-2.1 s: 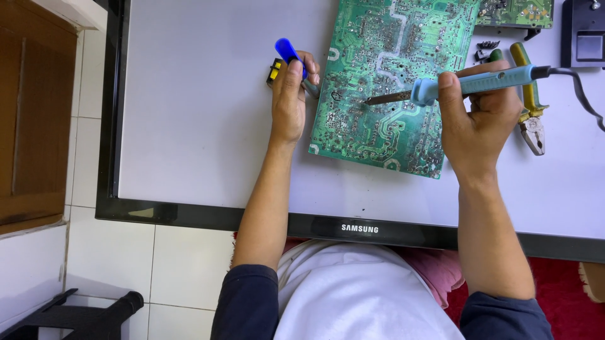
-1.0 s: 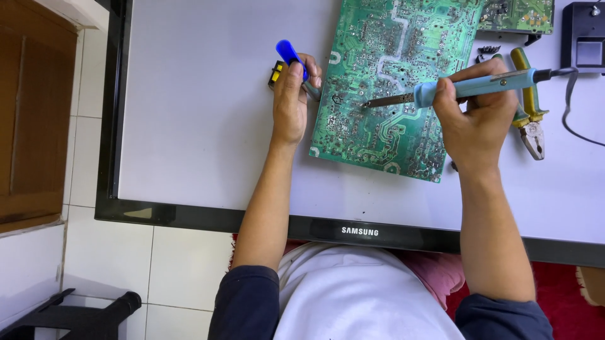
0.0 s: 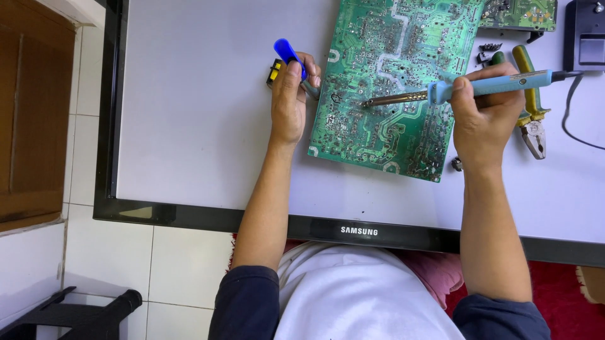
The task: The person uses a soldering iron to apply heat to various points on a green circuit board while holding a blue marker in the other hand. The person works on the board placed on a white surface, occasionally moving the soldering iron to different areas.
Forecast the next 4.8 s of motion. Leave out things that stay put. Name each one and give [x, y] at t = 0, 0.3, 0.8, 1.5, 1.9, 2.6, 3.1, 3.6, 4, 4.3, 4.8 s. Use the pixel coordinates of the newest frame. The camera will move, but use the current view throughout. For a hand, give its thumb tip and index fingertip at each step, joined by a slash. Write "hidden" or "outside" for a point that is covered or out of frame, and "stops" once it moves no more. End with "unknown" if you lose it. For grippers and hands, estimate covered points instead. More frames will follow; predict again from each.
light blue soldering iron: [458, 90] [459, 87] [402, 82] [450, 58] [426, 57] [466, 77] [459, 78] [450, 86] [433, 94] [445, 95] [455, 99]
left hand: [295, 65]/[312, 72] [296, 65]/[312, 74] [292, 67]/[309, 73] [290, 67]/[307, 73] [289, 67]/[306, 73] [285, 65]/[304, 73] [283, 64]/[301, 72] [285, 64]/[303, 72] [279, 63]/[296, 69] [286, 73]/[302, 76] [284, 74]/[301, 77]
right hand: [459, 76]/[471, 80] [463, 71]/[471, 79] [389, 74]/[405, 80] [457, 51]/[448, 50] [431, 66]/[417, 59] [481, 37]/[490, 62] [483, 36]/[492, 44] [476, 47]/[481, 55] [439, 52]/[452, 93] [462, 56]/[458, 89] [482, 70]/[479, 100]

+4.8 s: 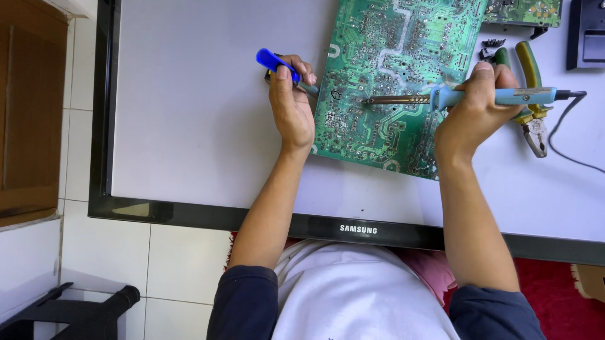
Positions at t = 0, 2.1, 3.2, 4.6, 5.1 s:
light blue soldering iron: [458, 97] [368, 18] [411, 31] [500, 96] [466, 104]
blue and gray desoldering pump: [288, 72] [288, 78] [277, 72] [303, 54] [301, 85]
left hand: [283, 71]/[300, 73] [282, 77]/[301, 78] [264, 70]/[285, 70] [304, 43]/[307, 35] [271, 88]/[310, 95]
right hand: [486, 68]/[483, 98] outside outside/[413, 0] [529, 60]/[529, 72] [490, 71]/[478, 98]

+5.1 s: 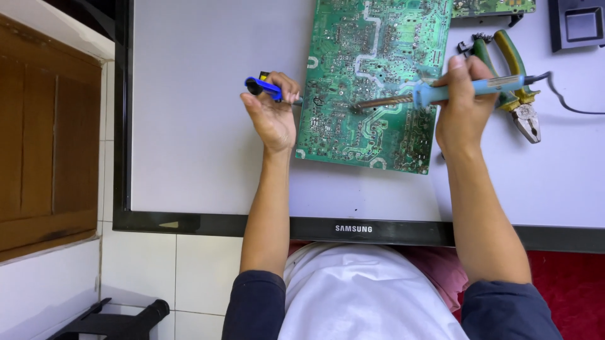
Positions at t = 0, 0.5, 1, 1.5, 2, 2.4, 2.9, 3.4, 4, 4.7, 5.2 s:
light blue soldering iron: [440, 93] [431, 100] [430, 111] [429, 109] [429, 107] [426, 107] [426, 88] [425, 74] [445, 92] [449, 92] [429, 89]
blue and gray desoldering pump: [274, 93] [283, 71] [278, 95] [276, 95] [276, 95] [275, 95] [266, 91] [304, 81] [309, 82] [321, 73] [262, 94]
left hand: [245, 97]/[286, 101] [283, 70]/[297, 73] [274, 93]/[292, 93] [275, 94]/[292, 95] [274, 94]/[291, 95] [268, 92]/[288, 91] [256, 90]/[281, 90] [303, 79]/[320, 85] [306, 79]/[326, 85] [335, 79]/[345, 83] [232, 93]/[274, 96]
right hand: [455, 59]/[450, 86] [456, 66]/[442, 92] [443, 79]/[443, 107] [431, 87]/[447, 107] [444, 81]/[448, 113] [435, 78]/[432, 104] [441, 66]/[438, 85] [438, 53]/[451, 73] [459, 62]/[471, 93] [463, 63]/[474, 94] [446, 57]/[445, 82]

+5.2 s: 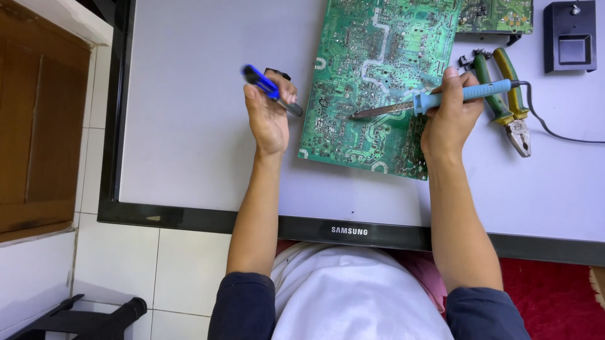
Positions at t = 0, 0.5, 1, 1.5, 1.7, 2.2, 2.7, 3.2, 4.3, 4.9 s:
light blue soldering iron: [433, 100] [433, 103] [427, 108] [438, 101] [431, 103] [435, 101] [432, 114] [441, 105] [423, 110] [431, 101]
left hand: [243, 86]/[283, 93] [274, 78]/[297, 101] [272, 75]/[288, 82] [278, 78]/[295, 87] [281, 88]/[297, 93] stops
right hand: [452, 70]/[448, 94] [454, 70]/[448, 96] [441, 82]/[443, 103] [464, 70]/[458, 93] [452, 71]/[449, 93] [464, 70]/[455, 84] [444, 90]/[448, 111] [460, 77]/[463, 98] [436, 78]/[440, 101] [455, 72]/[453, 94]

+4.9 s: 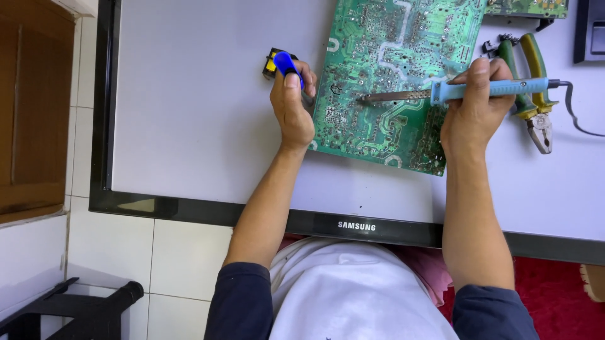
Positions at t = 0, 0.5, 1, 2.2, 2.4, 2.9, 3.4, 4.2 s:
light blue soldering iron: [453, 92] [455, 98] [445, 100] [436, 98] [441, 97] [437, 96] [441, 96] [444, 100]
right hand: [484, 60]/[477, 85] [481, 62]/[475, 84] [464, 65]/[464, 91] [461, 70]/[456, 92] [469, 68]/[461, 88] [459, 64]/[458, 92] [461, 63]/[462, 90] [464, 69]/[466, 96]

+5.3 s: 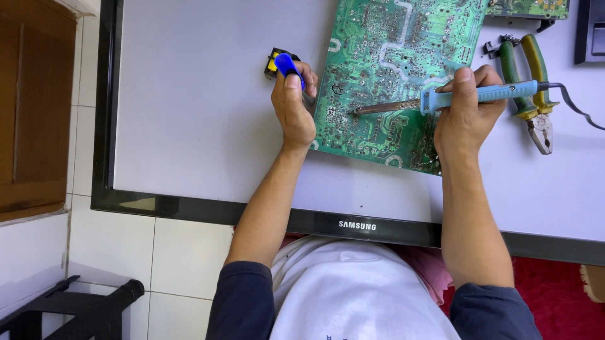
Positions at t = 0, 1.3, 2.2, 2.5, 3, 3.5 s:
light blue soldering iron: [444, 99] [408, 101] [392, 77] [391, 67] [434, 99] [458, 112]
blue and gray desoldering pump: [294, 76] [289, 80] [248, 81] [275, 79] [309, 83] [321, 84]
left hand: [293, 78]/[309, 84] [290, 81]/[307, 85] [226, 74]/[255, 76] [263, 72]/[287, 78] [305, 78]/[325, 85] [320, 80]/[339, 87]
right hand: [464, 68]/[468, 99] [409, 70]/[427, 107] [391, 45]/[419, 79] [394, 36]/[415, 71] [445, 68]/[452, 102] [476, 86]/[479, 115]

